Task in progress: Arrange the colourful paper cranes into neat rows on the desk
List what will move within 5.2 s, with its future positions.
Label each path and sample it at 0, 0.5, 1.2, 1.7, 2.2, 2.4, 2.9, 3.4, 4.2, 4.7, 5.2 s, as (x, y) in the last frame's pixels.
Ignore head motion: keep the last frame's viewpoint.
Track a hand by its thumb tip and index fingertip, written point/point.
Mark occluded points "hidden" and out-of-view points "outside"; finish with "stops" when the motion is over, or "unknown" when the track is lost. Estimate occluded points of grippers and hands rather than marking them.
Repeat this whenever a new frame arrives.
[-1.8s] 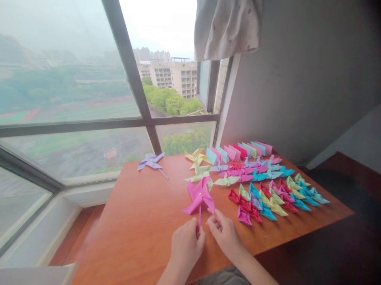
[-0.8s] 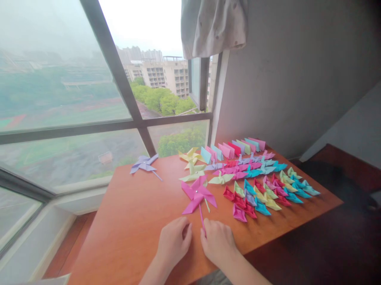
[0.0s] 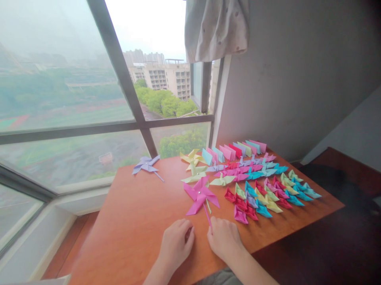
lavender paper pinwheel: (146, 165) (146, 165) (146, 165) (149, 165) (161, 197) (160, 198) (154, 196) (155, 200) (157, 203) (157, 203) (185, 178)
left hand: (191, 229)/(191, 236) (191, 228)/(191, 236) (171, 199)/(172, 204) (162, 183)/(158, 180) (172, 230)/(170, 239) (163, 229)/(161, 239) (155, 227)/(157, 223) (160, 206)/(159, 199) (162, 200)/(159, 202) (162, 199)/(160, 202) (175, 203)/(175, 198)
right hand: (214, 228)/(213, 228) (216, 229)/(214, 230) (205, 238)/(206, 246) (201, 246)/(202, 253) (183, 228)/(183, 229) (174, 230)/(177, 227) (181, 229)/(180, 230) (187, 232)/(185, 235) (187, 236)/(185, 238) (187, 236)/(185, 239) (205, 215)/(203, 217)

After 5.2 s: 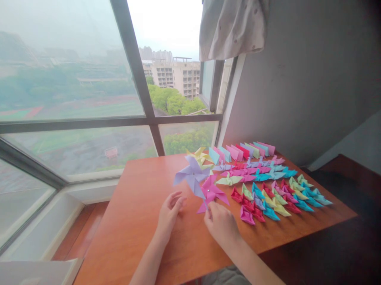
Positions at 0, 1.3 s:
lavender paper pinwheel: (193, 174) (201, 166)
left hand: (183, 197)/(182, 193) (191, 207)/(191, 203)
right hand: (211, 212)/(209, 214) (200, 208)/(197, 211)

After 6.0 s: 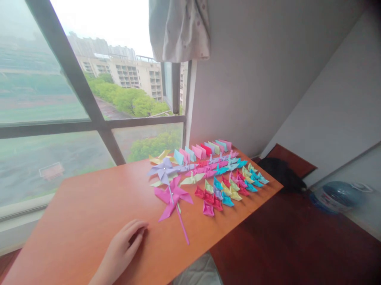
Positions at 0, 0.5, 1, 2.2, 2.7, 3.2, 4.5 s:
left hand: (142, 231)/(148, 228) (143, 232)/(149, 228) (143, 233)/(150, 231) (143, 238)/(151, 229) (142, 239)/(148, 233) (142, 239)/(147, 238) (141, 239)/(145, 240)

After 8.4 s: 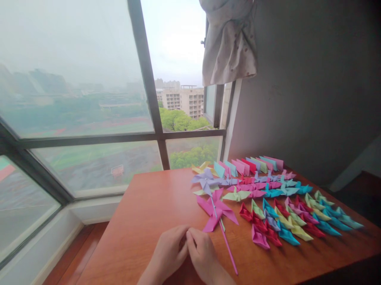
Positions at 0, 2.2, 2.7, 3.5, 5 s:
lavender paper pinwheel: (207, 179) (207, 179) (206, 181) (199, 170) (141, 183)
left hand: (188, 240)/(190, 242) (188, 234)/(192, 236) (205, 211)/(207, 215) (199, 197)/(198, 204) (191, 222)/(186, 233)

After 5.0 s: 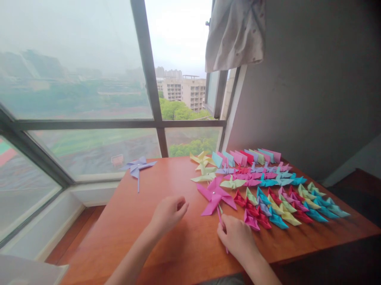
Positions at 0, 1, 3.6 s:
pink paper pinwheel: (214, 196) (188, 179) hidden
left hand: (186, 204)/(181, 214) (201, 220)/(198, 225) unknown
right hand: (223, 224)/(224, 230) (198, 212)/(199, 220) (217, 208)/(218, 210)

